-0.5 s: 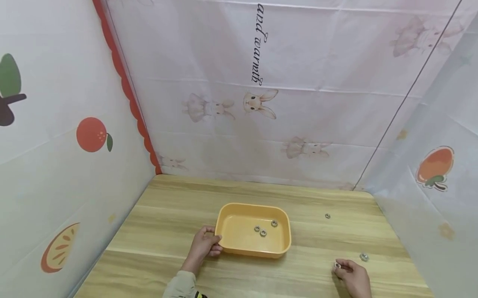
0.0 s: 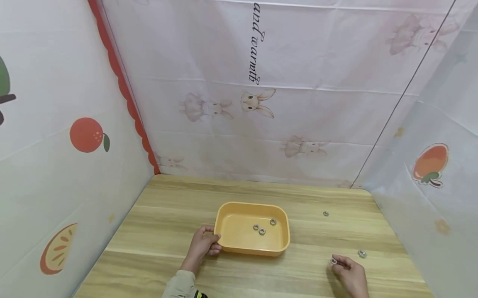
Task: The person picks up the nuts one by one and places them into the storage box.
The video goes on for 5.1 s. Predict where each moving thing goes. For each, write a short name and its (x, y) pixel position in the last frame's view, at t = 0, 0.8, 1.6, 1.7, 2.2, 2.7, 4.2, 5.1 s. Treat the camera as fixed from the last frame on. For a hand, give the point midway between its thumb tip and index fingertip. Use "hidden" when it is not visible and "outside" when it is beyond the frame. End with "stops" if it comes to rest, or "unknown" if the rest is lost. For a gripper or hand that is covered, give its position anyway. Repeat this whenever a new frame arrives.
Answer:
silver hex nut: (334, 262) (317, 248) (296, 237) (294, 235) (289, 229) (284, 222) (263, 231) (261, 239)
right hand: (330, 261) (311, 247) (291, 236) (290, 234) (284, 228) (278, 221) (258, 232) (259, 239)

